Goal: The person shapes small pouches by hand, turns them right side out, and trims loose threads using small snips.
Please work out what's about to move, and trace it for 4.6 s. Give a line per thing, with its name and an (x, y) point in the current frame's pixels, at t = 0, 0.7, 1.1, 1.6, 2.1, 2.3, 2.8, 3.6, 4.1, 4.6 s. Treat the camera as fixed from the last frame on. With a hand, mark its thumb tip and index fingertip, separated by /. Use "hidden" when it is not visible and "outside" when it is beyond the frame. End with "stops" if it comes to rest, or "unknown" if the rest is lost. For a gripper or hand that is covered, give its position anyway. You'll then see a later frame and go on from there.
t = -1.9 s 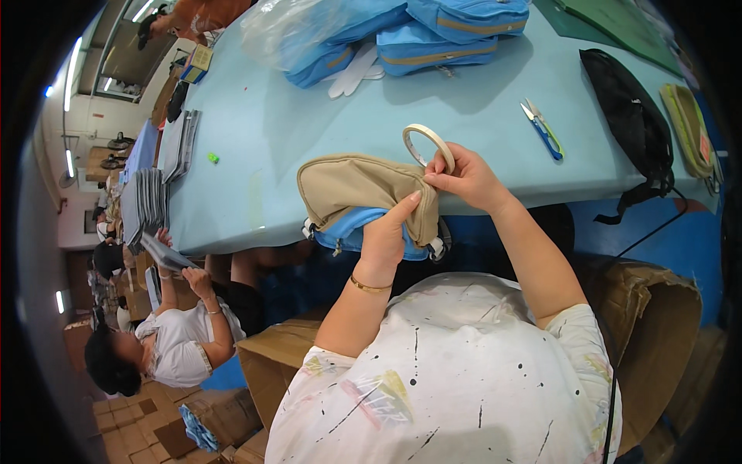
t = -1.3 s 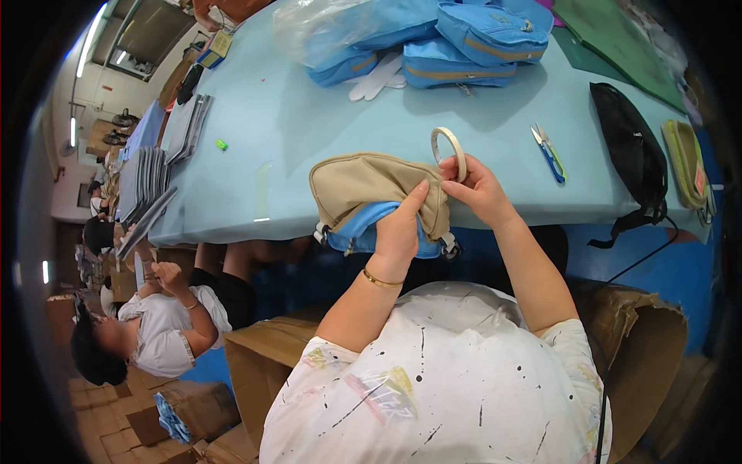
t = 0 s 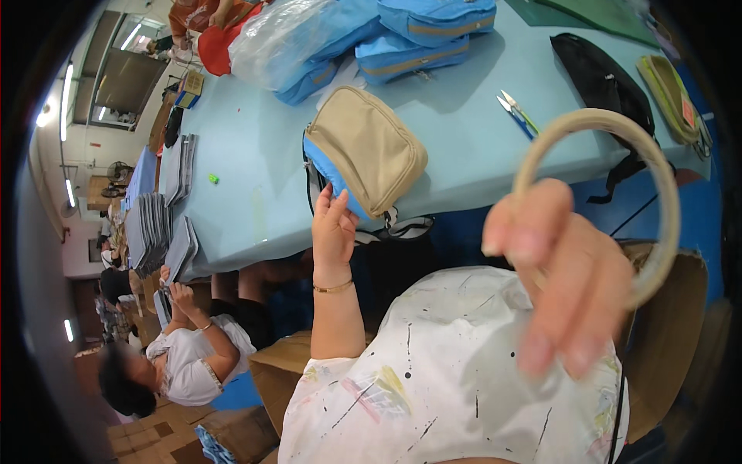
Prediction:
roll of masking tape: (596, 209) (688, 244) (669, 238) (465, 191) (444, 215) (431, 208) (449, 213) (445, 222) stops
left hand: (344, 193)/(340, 177) (349, 195)/(343, 181) (336, 210)/(305, 199) (381, 214)/(376, 204) (421, 223)/(429, 211) (414, 226)/(424, 216) (447, 247)/(451, 218) (457, 259)/(460, 242) stops
right hand: (606, 355)/(603, 359) (652, 382)/(645, 389) (610, 411)/(602, 419) (439, 220)/(439, 209) (449, 248)/(445, 241) (459, 237)/(453, 225) (455, 224)/(451, 204) (466, 244)/(472, 235) (468, 240)/(474, 237) (468, 247)/(473, 231)

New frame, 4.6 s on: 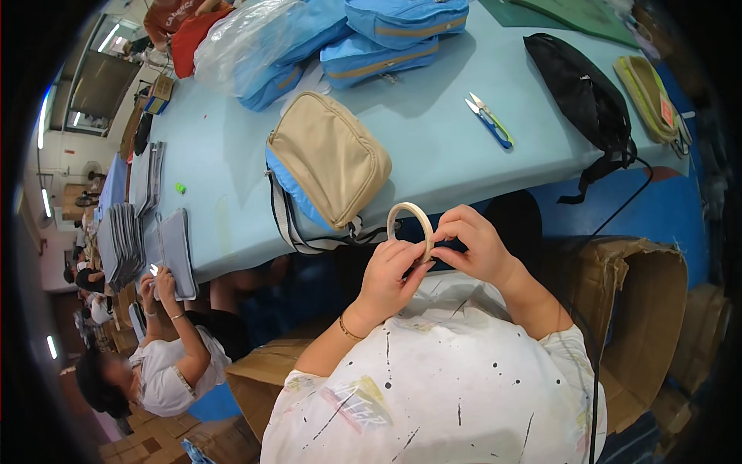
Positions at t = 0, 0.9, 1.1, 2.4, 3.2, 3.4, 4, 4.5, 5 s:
roll of masking tape: (410, 232) (400, 232) (398, 236) (383, 90) stops
left hand: (428, 265)/(430, 247) (420, 253)/(420, 232) (419, 252)/(419, 243) (324, 131)/(291, 117) (347, 190)/(306, 177) (392, 195)/(380, 169) (393, 192)/(388, 169) (389, 193)/(386, 165) (319, 200)/(291, 191)
right hand: (434, 254)/(439, 238) (436, 249)/(434, 243) (433, 248)/(425, 238) (467, 190)/(464, 188) (388, 157)/(397, 132) (391, 157)/(398, 134) (399, 164)/(413, 144) (411, 164)/(414, 156) (421, 168)/(417, 152)

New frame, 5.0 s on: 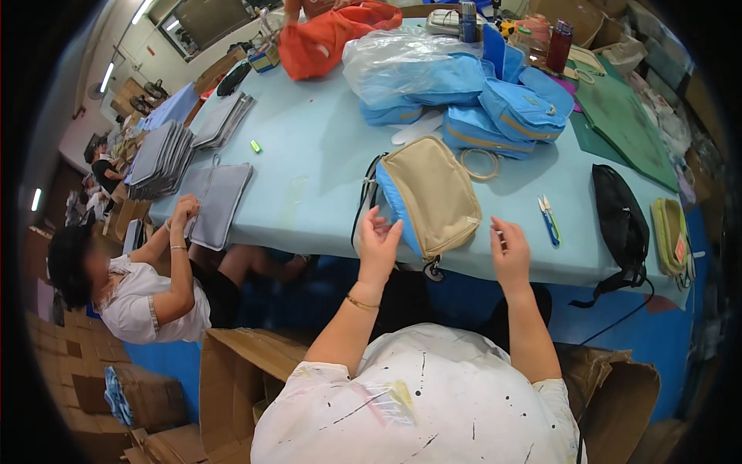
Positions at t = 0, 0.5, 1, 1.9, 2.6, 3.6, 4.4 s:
beige and blue pouch with strap: (428, 197) (438, 200) (446, 208) (364, 177) (275, 18) (328, 131) (328, 131)
blue zip pouch with white label: (523, 110) (523, 110) (523, 110) (523, 110) (523, 110) (530, 112) (466, 195)
left hand: (401, 224)/(377, 206) (415, 221)/(405, 210) (432, 232)/(436, 208) (352, 176)/(346, 160) (247, 39)/(248, 16) (502, 136)/(515, 118) (407, 231)/(418, 221)
right hand: (488, 236)/(490, 223) (467, 258)/(497, 233) (500, 223)/(507, 205) (435, 262)/(435, 236) (469, 247)/(468, 240) (474, 242)/(475, 235) (558, 225)/(558, 220)

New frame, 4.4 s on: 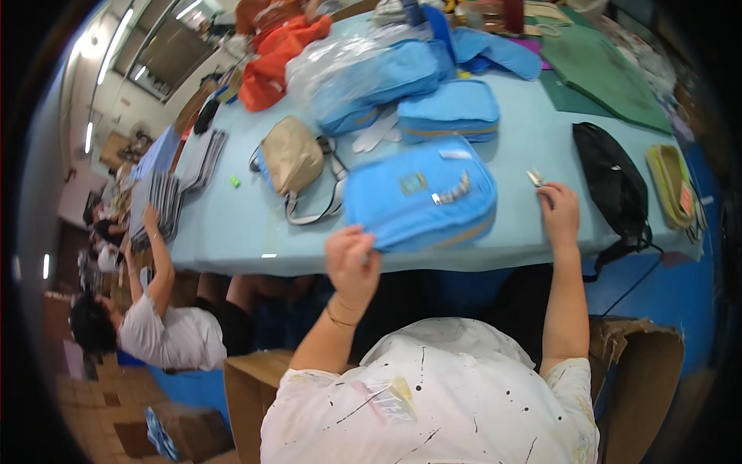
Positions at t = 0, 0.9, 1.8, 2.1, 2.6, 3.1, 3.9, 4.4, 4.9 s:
blue zip pouch with white label: (420, 195) (423, 224) (427, 214) (429, 213) (429, 214) (427, 215) (391, 224) (397, 209) (387, 209)
left hand: (369, 244)/(373, 234) (446, 269)/(449, 258) (441, 257)/(433, 253) (432, 264)/(420, 262) (446, 262)/(439, 259) (441, 269)/(447, 253) (445, 254)/(450, 243) (446, 255)/(453, 244) (446, 244)/(448, 231)
right hand: (541, 198)/(540, 192) (488, 262)/(492, 243) (478, 252)/(493, 222) (464, 264)/(469, 255) (460, 270)/(466, 252) (485, 249)/(491, 236) (457, 238)/(459, 237) (467, 237)/(472, 243) (537, 180)/(541, 164)

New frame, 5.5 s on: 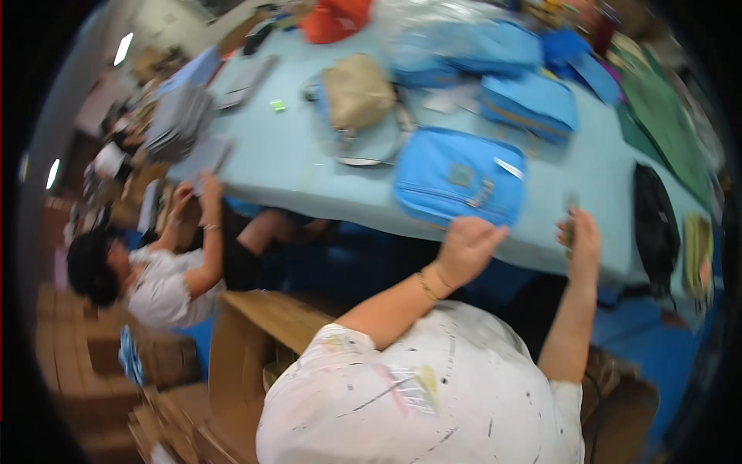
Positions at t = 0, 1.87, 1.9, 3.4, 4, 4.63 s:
blue and green thread snips: (570, 223) (522, 239) (522, 239) (533, 238) (536, 230) (533, 240)
right hand: (578, 211)/(567, 211) (524, 251)/(525, 242) (524, 250)/(525, 243) (508, 240)/(520, 229) (507, 230)/(516, 229) (511, 229)/(515, 230)

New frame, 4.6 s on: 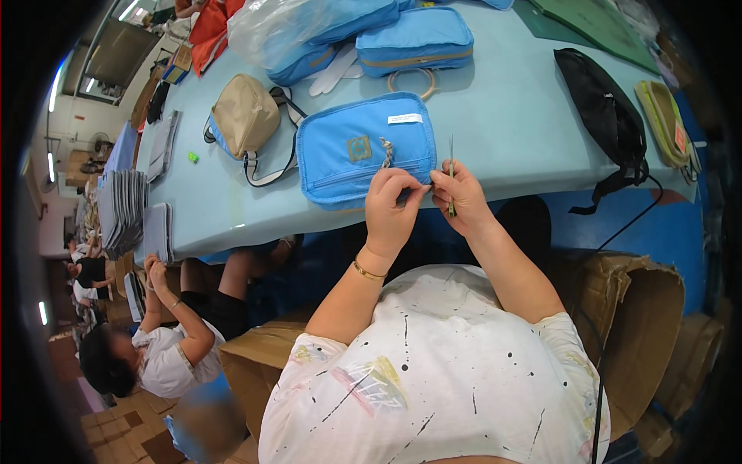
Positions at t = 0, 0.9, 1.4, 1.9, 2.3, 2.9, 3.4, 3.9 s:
blue and green thread snips: (451, 176) (449, 192) (433, 193) (435, 193) (448, 196) (437, 192) stops
left hand: (423, 189)/(414, 186) (409, 185)/(396, 185) (413, 183)/(396, 186) (413, 184)/(399, 189) (409, 199)/(397, 204) (412, 186)/(410, 180) (408, 191)/(408, 186) (419, 194)/(412, 179)
right hand: (435, 172)/(442, 171) (451, 202)/(451, 170) (454, 210)/(447, 183) (455, 214)/(450, 185) (462, 211)/(460, 183) (456, 209)/(450, 183) stops

